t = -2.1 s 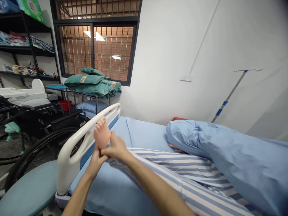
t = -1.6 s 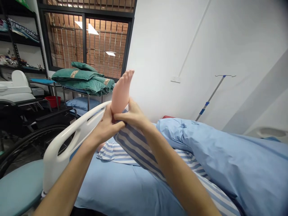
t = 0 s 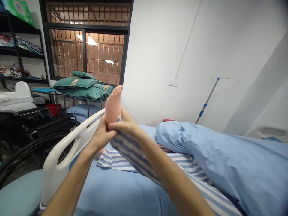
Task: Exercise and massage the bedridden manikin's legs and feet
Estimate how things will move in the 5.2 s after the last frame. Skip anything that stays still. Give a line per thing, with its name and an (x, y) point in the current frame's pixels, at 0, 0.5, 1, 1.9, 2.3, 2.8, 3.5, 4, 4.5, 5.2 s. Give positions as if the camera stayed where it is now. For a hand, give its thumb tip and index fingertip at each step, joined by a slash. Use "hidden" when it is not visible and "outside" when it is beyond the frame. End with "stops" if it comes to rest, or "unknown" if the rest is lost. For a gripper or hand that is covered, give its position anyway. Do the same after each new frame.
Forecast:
manikin leg in striped pajamas: (144, 161) (134, 166) (128, 176) (143, 180) stops
manikin leg in striped pajamas: (124, 162) (124, 162) (124, 162) (124, 162) (124, 162) (124, 162) (147, 149) (151, 143) (154, 136) (157, 135)
left hand: (115, 130)/(113, 117) (107, 139)/(105, 124) (90, 176)/(91, 170) (105, 165)/(104, 164) (111, 155)/(114, 144) (110, 155)/(110, 146) (111, 155)/(114, 149) (113, 146)/(115, 143) (123, 152)/(123, 148) (136, 155)/(134, 152)
right hand: (109, 124)/(113, 111) (102, 134)/(107, 119) (87, 172)/(92, 160) unknown

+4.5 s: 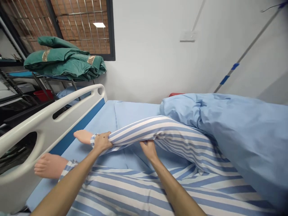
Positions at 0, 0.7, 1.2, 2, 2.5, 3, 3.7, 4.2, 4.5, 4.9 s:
manikin leg in striped pajamas: (148, 129) (167, 122) (142, 131) (152, 125) (168, 121) (148, 130) (143, 131) (166, 120) (164, 122) (146, 130)
left hand: (111, 143)/(111, 137) (129, 145)/(127, 141) (99, 138)/(103, 131) (112, 141)/(112, 134) (133, 145)/(131, 139) (105, 141)/(107, 135) (99, 139)/(103, 132) (130, 145)/(129, 137) (128, 146)/(128, 139) (103, 139)/(106, 132)
right hand: (141, 140)/(140, 137) (155, 136)/(157, 133) (137, 148)/(135, 138) (145, 137)/(144, 133) (160, 134)/(161, 126) (142, 141)/(141, 136) (139, 142)/(138, 140) (160, 133)/(160, 126) (159, 135)/(159, 127) (142, 143)/(140, 138)

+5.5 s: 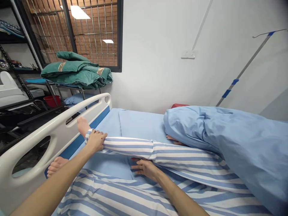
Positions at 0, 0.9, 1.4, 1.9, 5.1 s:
manikin leg in striped pajamas: (130, 200) (130, 200) (130, 200) (130, 200) (149, 209)
manikin leg in striped pajamas: (144, 149) (143, 157) (144, 156) (145, 160) (145, 160)
left hand: (101, 143)/(106, 138) (99, 155)/(103, 147) (99, 154)/(104, 146) (101, 159)/(106, 147) (79, 197)/(96, 183)
right hand: (138, 161)/(134, 159) (136, 173)/(134, 172) (136, 175)/(134, 175) (132, 159)/(132, 148) (63, 169)/(50, 179)

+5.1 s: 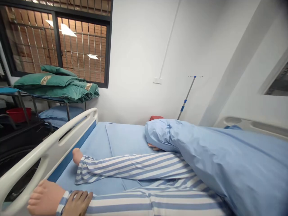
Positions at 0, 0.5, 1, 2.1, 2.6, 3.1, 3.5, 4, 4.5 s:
manikin leg in striped pajamas: (140, 204) (140, 204) (165, 192) (139, 208) outside (169, 193) (171, 193) (155, 208) (144, 213)
left hand: (78, 212)/(93, 195) (80, 213)/(94, 194) (109, 215)/(114, 192) outside/(93, 201) outside/(93, 202) outside/(120, 194) outside/(123, 196) outside/(106, 196) (80, 215)/(92, 198)
right hand: (68, 182)/(58, 193) (42, 197)/(44, 205) outside/(175, 206) outside outside outside/(176, 202) outside/(175, 198) unknown

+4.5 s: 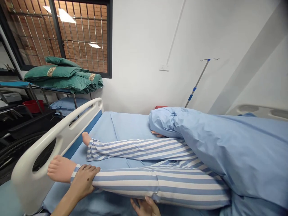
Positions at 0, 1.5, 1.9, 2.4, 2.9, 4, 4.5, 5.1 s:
left hand: (91, 182)/(100, 171) (92, 176)/(101, 167) (91, 172)/(101, 163) (92, 182)/(101, 170) (94, 178)/(99, 171) (92, 182)/(100, 171) (102, 163)/(103, 160) (102, 165)/(103, 165)
right hand: (147, 196)/(145, 192) (141, 184)/(137, 181) (136, 180)/(132, 177) (61, 160)/(66, 166) (95, 192)/(93, 189) (105, 173)/(104, 172) (107, 172)/(104, 171) (97, 150)/(98, 142)

